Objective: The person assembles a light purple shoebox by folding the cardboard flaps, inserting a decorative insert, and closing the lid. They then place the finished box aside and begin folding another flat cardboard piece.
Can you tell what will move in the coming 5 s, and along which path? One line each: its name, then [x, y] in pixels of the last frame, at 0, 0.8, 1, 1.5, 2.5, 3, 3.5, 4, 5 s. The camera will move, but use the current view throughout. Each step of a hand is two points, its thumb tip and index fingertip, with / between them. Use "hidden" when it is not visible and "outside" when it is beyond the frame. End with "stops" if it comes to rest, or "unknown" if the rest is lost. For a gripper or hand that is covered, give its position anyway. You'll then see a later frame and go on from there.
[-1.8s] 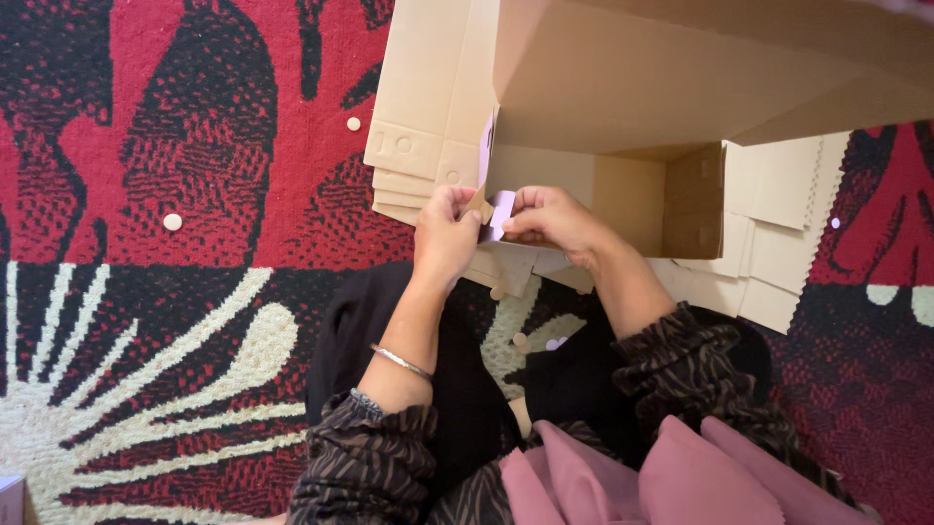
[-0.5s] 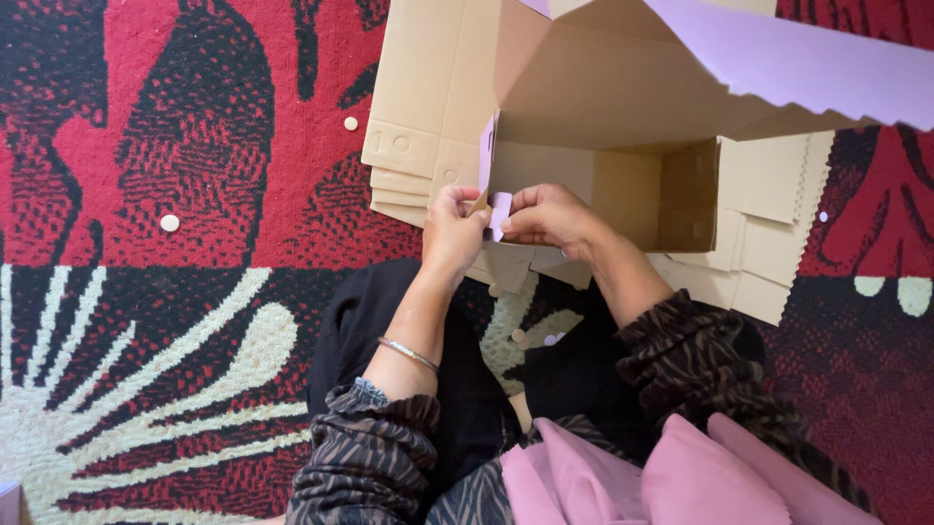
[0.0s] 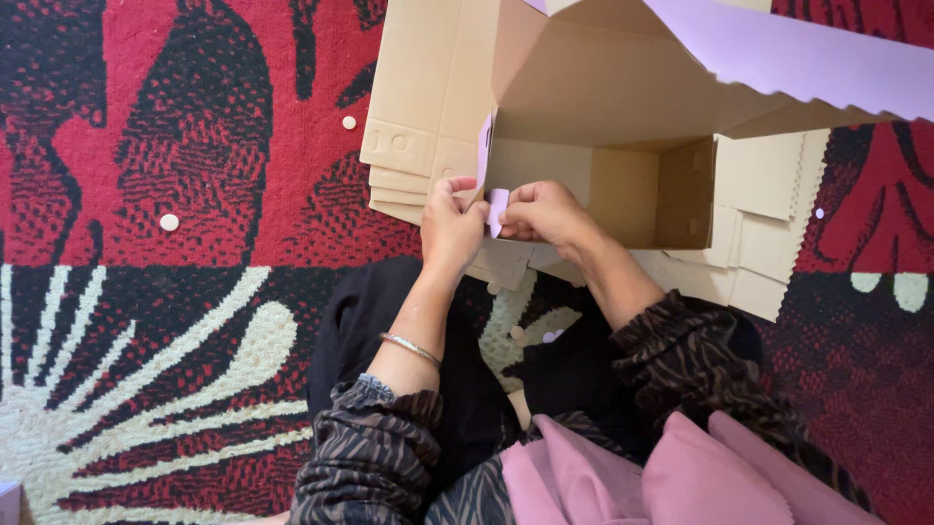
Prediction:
light purple cardboard shoebox: [613, 136] [616, 140] [615, 135] [617, 132] [622, 144] [630, 145] [646, 163] [641, 157] [650, 165]
left hand: [483, 205]/[469, 184] [482, 212]/[479, 199] [485, 208]/[482, 196] [484, 209]/[484, 196] [478, 209]/[480, 184] [484, 209]/[479, 173] [487, 215]/[487, 197] [480, 207]/[483, 192] [484, 200]/[478, 201]
right hand: [502, 214]/[503, 217] [500, 218]/[497, 213] [502, 215]/[497, 210] [498, 209]/[495, 206] [492, 206]/[487, 206] [498, 210]/[490, 199] [495, 209]/[489, 215] [496, 217]/[490, 217] [487, 184]/[474, 198]

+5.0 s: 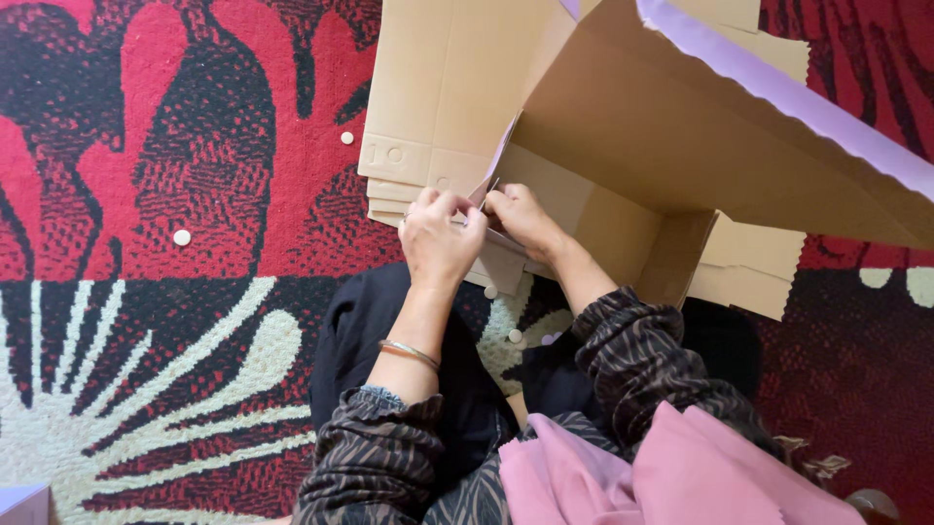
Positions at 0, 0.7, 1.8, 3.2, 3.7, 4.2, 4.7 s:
light purple cardboard shoebox: [630, 168] [635, 173] [634, 175] [465, 8] outside outside outside
left hand: [472, 207]/[466, 208] [472, 204]/[463, 185] [474, 198]/[472, 190] [273, 145]/[263, 135] outside outside [270, 81]/[268, 59]
right hand: [476, 191]/[464, 204] [472, 195]/[461, 200] [465, 197]/[463, 198] [731, 310]/[741, 282] [625, 309]/[639, 267] [636, 321]/[652, 276] outside/[855, 37]

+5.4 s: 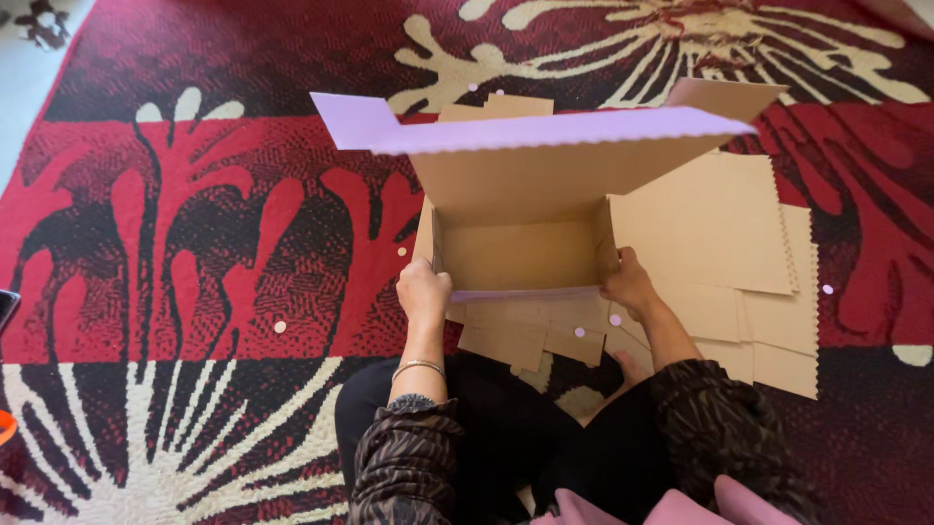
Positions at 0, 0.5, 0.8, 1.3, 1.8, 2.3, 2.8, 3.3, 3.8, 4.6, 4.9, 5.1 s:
left hand: [434, 269]/[429, 268] [434, 274]/[432, 277] [436, 276]/[435, 279] [433, 277]/[431, 276] [435, 282]/[433, 273] [434, 285]/[433, 273] [433, 281]/[433, 275] [434, 282]/[435, 278] [435, 254]/[371, 223] [575, 84]/[536, 75] [547, 62]/[508, 35] [535, 66]/[485, 50]
right hand: [596, 280]/[609, 249] [603, 295]/[617, 269] [612, 297]/[619, 270] [611, 282]/[617, 268] [603, 272]/[607, 263] [609, 275]/[608, 267] [607, 276]/[607, 268] [611, 280]/[607, 266] [650, 219]/[700, 211] [642, 210]/[664, 190] [625, 239]/[623, 212] [622, 243]/[629, 194]

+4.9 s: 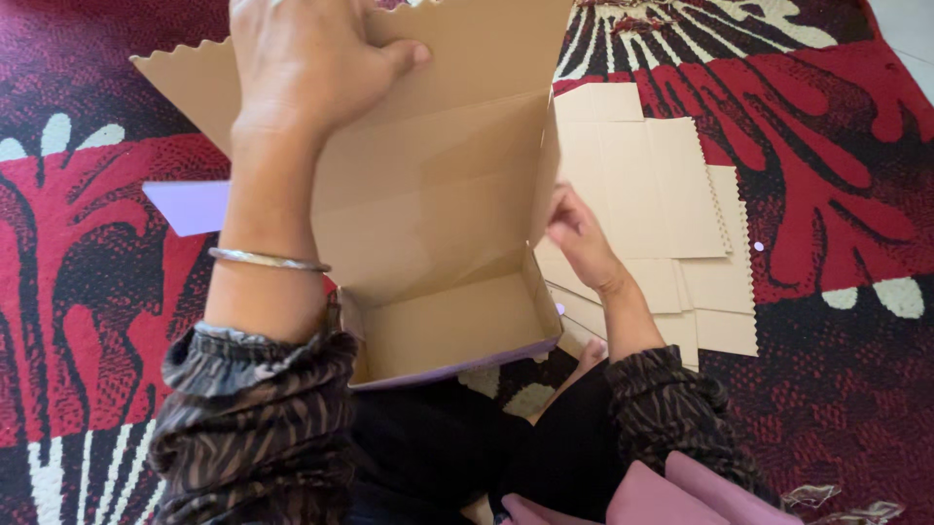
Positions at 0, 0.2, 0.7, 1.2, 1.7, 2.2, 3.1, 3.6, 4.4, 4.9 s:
light purple cardboard shoebox: [430, 226] [434, 230] [450, 247] [433, 253] [435, 253] [436, 256] [445, 259] [450, 265] [463, 255] [468, 253]
left hand: [420, 53]/[369, 26] [409, 59]/[349, 45] unknown
right hand: [546, 232]/[545, 201] [547, 235]/[548, 181] [529, 211]/[535, 191] [555, 211]/[543, 206] [565, 209]/[539, 203] [555, 222]/[538, 209] [553, 242]/[546, 225] [569, 236]/[561, 220] [586, 214]/[584, 210] [582, 218]/[579, 204]

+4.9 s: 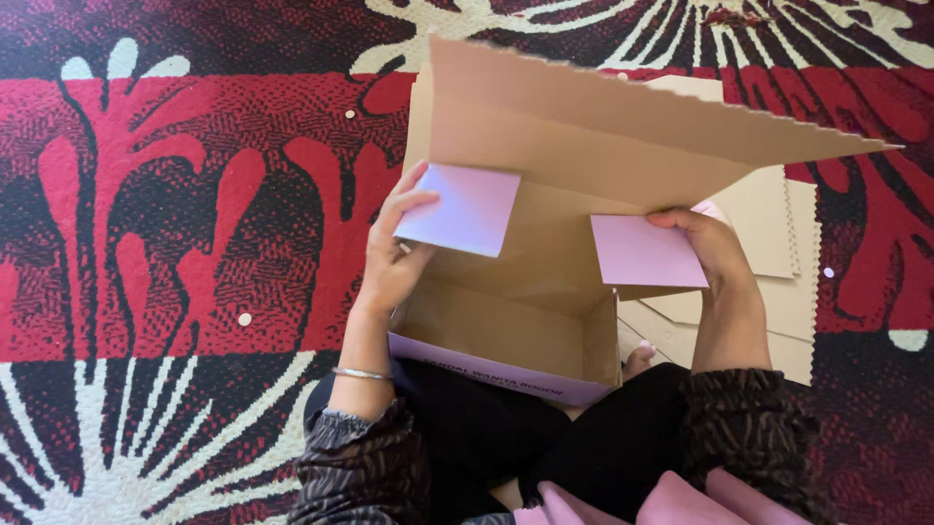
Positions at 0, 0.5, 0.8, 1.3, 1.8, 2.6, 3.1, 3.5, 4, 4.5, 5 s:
light purple cardboard shoebox: [537, 236] [532, 239] [529, 241] [539, 240] [525, 205] [533, 233] [540, 235] [538, 262] [517, 297] [520, 270] [507, 246]
left hand: [438, 239]/[434, 195] [437, 239]/[420, 210] [416, 212]/[397, 185] [416, 198]/[395, 158] [378, 192]/[374, 168] [366, 202]/[367, 194] [394, 207]/[395, 195] [408, 225]/[411, 212] [337, 248]/[339, 232] [489, 322]/[461, 237] [482, 312]/[460, 222]
right hand: [655, 216]/[652, 201] [647, 215]/[645, 195] [653, 216]/[664, 199] [667, 186]/[670, 175] [650, 203]/[669, 174] [676, 203]/[689, 165] [715, 202]/[724, 183] [691, 230]/[696, 201] [636, 261]/[635, 214] [649, 241]/[655, 197] [641, 214]/[662, 186]

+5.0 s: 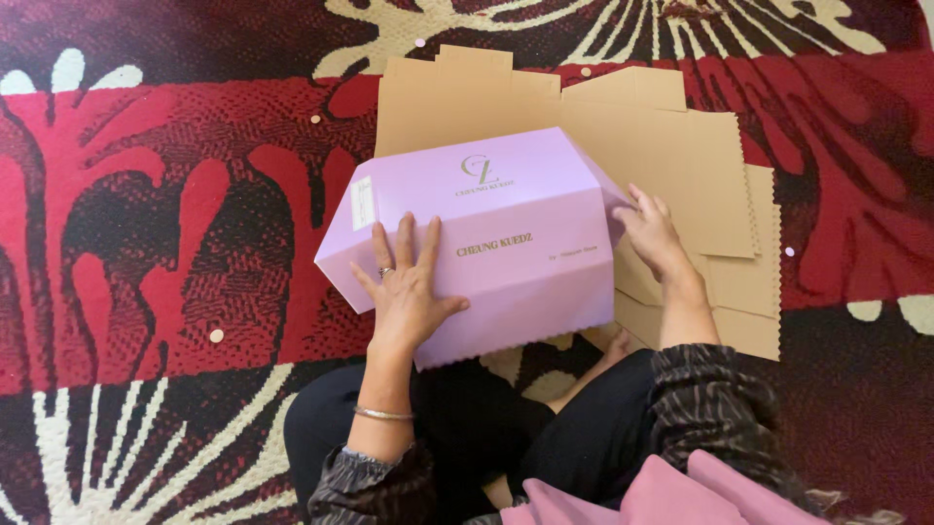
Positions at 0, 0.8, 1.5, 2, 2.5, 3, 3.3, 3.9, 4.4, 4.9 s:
light purple cardboard shoebox: [482, 245] [480, 226] [499, 239] [506, 200] [519, 242] [501, 219] [510, 214] [519, 233] [523, 240] [519, 243]
left hand: [460, 312]/[433, 223] [415, 231]/[362, 211] [357, 218]/[383, 197] [391, 233]/[374, 202] [387, 235]/[360, 191] [382, 280]/[355, 189] [401, 279]/[364, 185] [392, 231]/[371, 173] [376, 195]/[373, 165] [319, 217]/[364, 170]
right hand: [610, 206]/[629, 177] [538, 226]/[588, 163] [608, 179]/[576, 192] [624, 190]/[611, 183] [663, 202]/[657, 188] [650, 203]/[635, 177] [649, 191]/[633, 168] [655, 178]/[640, 150] [667, 178]/[640, 152] [657, 188]/[642, 158]

